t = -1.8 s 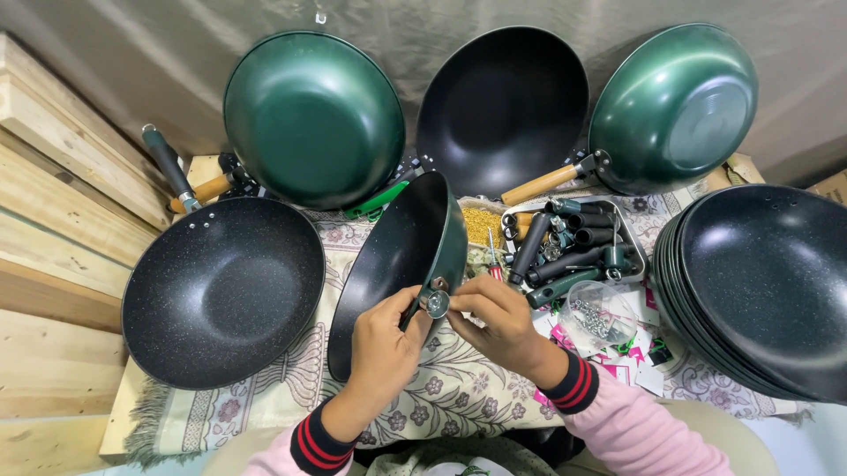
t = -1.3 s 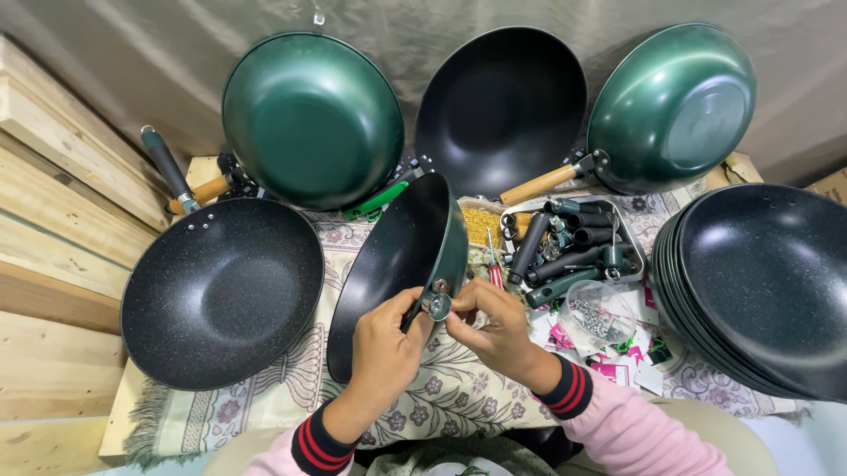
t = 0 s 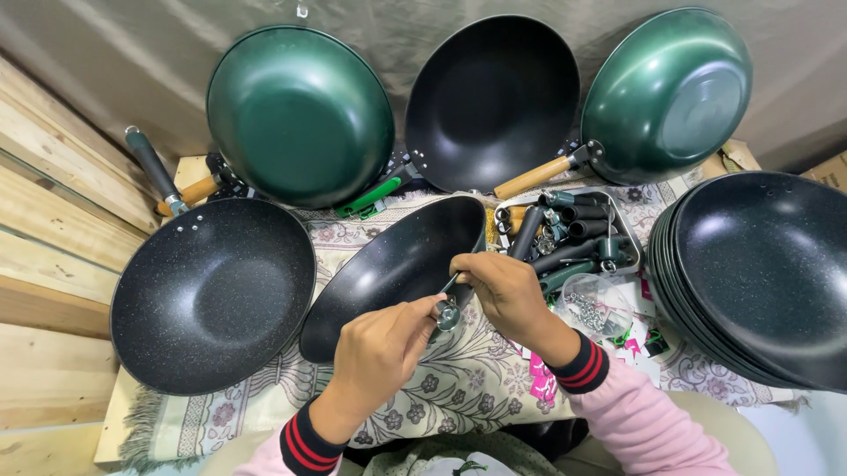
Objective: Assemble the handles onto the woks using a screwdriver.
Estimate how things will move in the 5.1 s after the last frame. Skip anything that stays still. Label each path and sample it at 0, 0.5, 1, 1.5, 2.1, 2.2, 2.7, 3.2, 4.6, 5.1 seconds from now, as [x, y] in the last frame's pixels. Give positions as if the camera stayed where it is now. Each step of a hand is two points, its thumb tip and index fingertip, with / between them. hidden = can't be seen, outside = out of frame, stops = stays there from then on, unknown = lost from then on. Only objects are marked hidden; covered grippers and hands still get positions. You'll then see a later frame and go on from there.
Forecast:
metal handle bracket: [445, 313] [446, 312] [446, 312] [430, 297] [411, 291] [411, 291] [412, 292] [412, 290] [424, 292] [425, 292]
left hand: [428, 317]/[438, 299] [428, 315]/[439, 297] [427, 315]/[438, 299] [416, 304]/[422, 285] [404, 300]/[412, 277] [403, 301]/[411, 279] [403, 300]/[412, 279] [400, 296]/[412, 275] [418, 298]/[424, 280] [411, 300]/[401, 274]
right hand: [465, 269]/[456, 272] [465, 269]/[456, 273] [465, 269]/[456, 273] [499, 254]/[490, 234] [579, 296]/[573, 297] [576, 299]/[566, 299] [564, 295]/[565, 301] [568, 297]/[569, 305] [439, 221]/[436, 208] [415, 269]/[411, 271]

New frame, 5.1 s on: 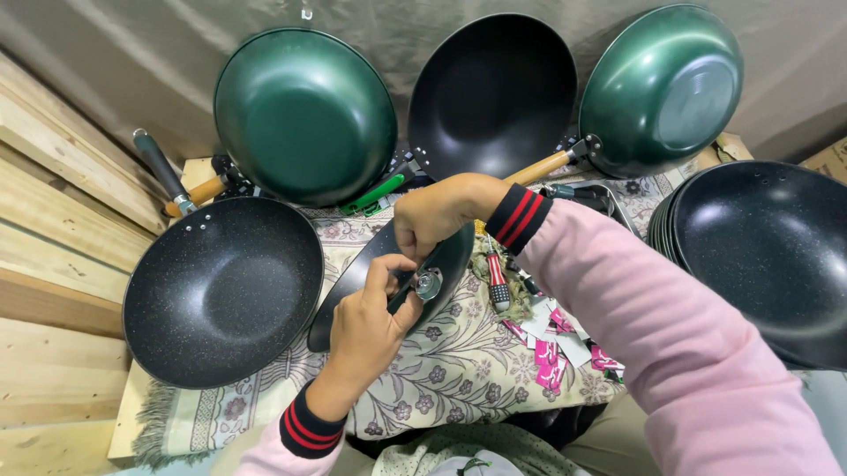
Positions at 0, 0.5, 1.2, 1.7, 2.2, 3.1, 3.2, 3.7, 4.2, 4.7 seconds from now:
green wok with black speckled interior: [392, 278] [390, 277] [391, 278] [391, 277] [390, 275] [395, 265] [398, 262] [414, 237] stops
metal handle bracket: [427, 283] [431, 284] [429, 285] [430, 286] [432, 291] [428, 288] [428, 285] [411, 274] stops
left hand: [414, 291]/[404, 267] [416, 290]/[404, 268] [415, 293]/[405, 270] [416, 294]/[426, 273] [416, 298]/[428, 278] [426, 295]/[434, 277] [425, 290]/[432, 279] [414, 278]/[413, 255] stops
right hand: [417, 262]/[413, 264] [423, 261]/[419, 267] [417, 264]/[417, 266] [419, 263]/[416, 269] [421, 261]/[423, 262] [433, 258]/[432, 248] [456, 233]/[450, 219] [583, 269]/[584, 279] [595, 293]/[577, 302] [590, 289]/[580, 295]

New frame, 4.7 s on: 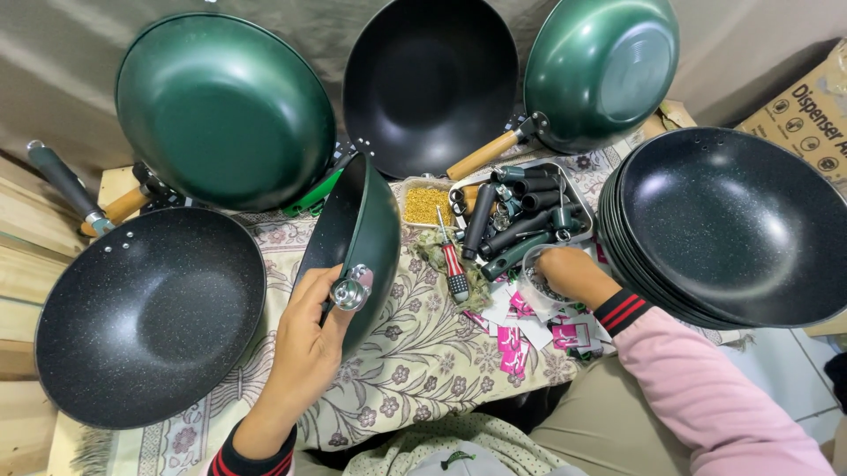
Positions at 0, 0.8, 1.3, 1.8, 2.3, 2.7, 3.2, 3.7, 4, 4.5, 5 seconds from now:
green wok with black speckled interior: [349, 249] [341, 257] [340, 269] stops
metal handle bracket: [351, 291] [359, 291] [370, 299] [370, 301] [369, 300] [370, 302] [374, 302] [362, 295] [362, 294] [365, 295] [370, 297]
left hand: [349, 295]/[361, 267] [357, 297]/[369, 271] [365, 306]/[376, 281] [361, 304]/[377, 281] [363, 305]/[377, 284] [365, 308]/[376, 284] [370, 306]/[380, 284] [359, 302]/[370, 281] [361, 299]/[371, 281] [362, 296]/[373, 280] [361, 302]/[375, 282]
right hand: [551, 274]/[542, 280] [549, 261]/[553, 261] [400, 282]/[396, 273] [378, 288]/[386, 285] [378, 289]/[382, 290] [378, 289]/[376, 278] [383, 291]/[388, 278] [384, 309]/[384, 282] [384, 306]/[377, 261] [384, 278]/[370, 271] [382, 280]/[373, 271]

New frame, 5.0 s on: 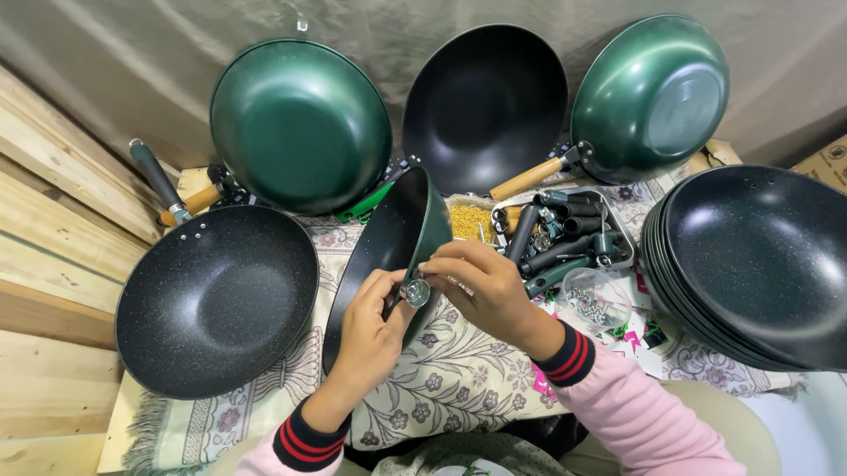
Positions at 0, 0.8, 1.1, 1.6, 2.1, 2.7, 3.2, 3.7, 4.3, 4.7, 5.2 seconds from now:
green wok with black speckled interior: [389, 262] [388, 265] [386, 263] [387, 264] [389, 263] [393, 266] [401, 264] [424, 281] [400, 294] [401, 285] [401, 285]
metal handle bracket: [417, 291] [422, 291] [420, 287] [426, 290] [431, 290] [444, 272] [476, 260] [519, 284] [501, 293] hidden hidden
left hand: [409, 295]/[422, 278] [420, 296]/[423, 279] [422, 294]/[420, 275] [421, 299]/[417, 271] [425, 299]/[412, 256] [429, 296]/[430, 271] [426, 322]/[421, 309] [461, 353]/[467, 338] [461, 362]/[459, 356] [523, 299]/[523, 296] [537, 285]/[531, 289]
right hand: [432, 274]/[425, 264] [436, 285]/[433, 276] [426, 278]/[430, 274] [438, 274]/[436, 276] [444, 287]/[435, 270] [442, 278]/[435, 266] [485, 263]/[474, 254] [530, 303]/[531, 295] [524, 314]/[517, 306] [544, 283]/[547, 281] [544, 278]/[550, 281]

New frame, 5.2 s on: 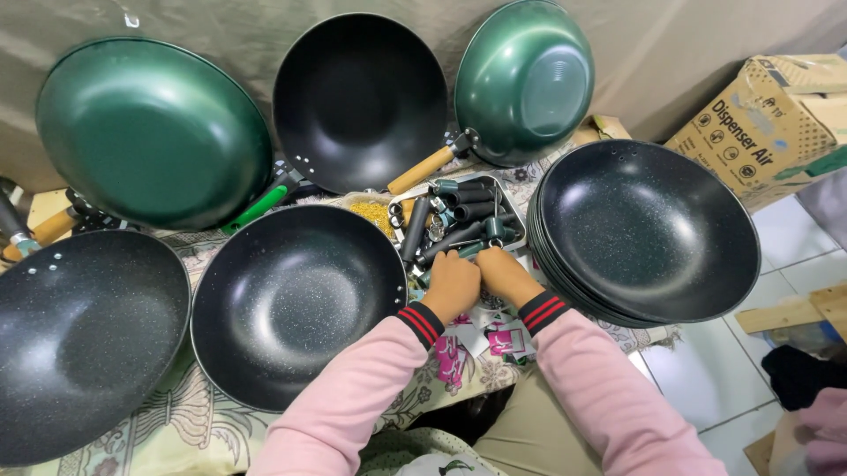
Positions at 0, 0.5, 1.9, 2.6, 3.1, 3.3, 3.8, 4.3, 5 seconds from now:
left hand: [471, 283]/[466, 287] [476, 280]/[469, 287] [416, 320]/[417, 316] [416, 320]/[420, 320] [408, 316]/[407, 313] [410, 312]/[407, 310] [404, 316]/[409, 308] [398, 310]/[403, 300] [482, 274]/[478, 277]
right hand: [479, 273]/[485, 275] [484, 272]/[488, 275] [412, 326]/[420, 321] [411, 323]/[410, 319] [424, 293]/[426, 285] [421, 301]/[426, 289] [420, 299]/[423, 289] [454, 262]/[454, 252] [486, 272]/[492, 276]

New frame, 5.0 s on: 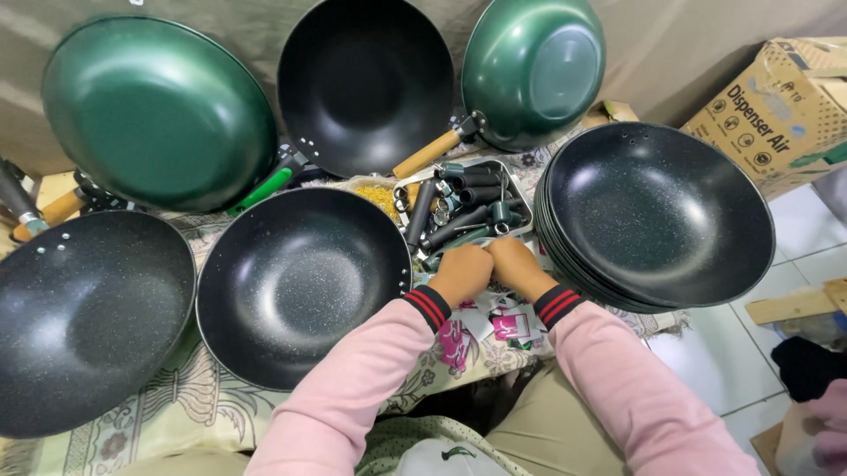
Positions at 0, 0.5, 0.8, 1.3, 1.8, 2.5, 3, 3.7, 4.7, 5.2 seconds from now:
metal handle bracket: [422, 283] [422, 283] [422, 283] [422, 283] [422, 283] [422, 283] [422, 283] [418, 275] [409, 252] [410, 253]
left hand: [484, 264]/[480, 267] [484, 265]/[481, 271] [486, 262]/[486, 259] [399, 304]/[403, 295] [402, 293]/[402, 290] [401, 297]/[401, 299] [422, 346]/[405, 303] [401, 344]/[404, 303] [392, 333]/[397, 272] [392, 334]/[399, 273]
right hand: [487, 263]/[493, 267] [487, 262]/[491, 267] [488, 260]/[489, 250] [408, 293]/[407, 290] [405, 286]/[405, 285] [401, 296]/[397, 293] [424, 291]/[424, 287] [419, 263]/[419, 255] [404, 279]/[403, 272] [403, 278]/[404, 274]

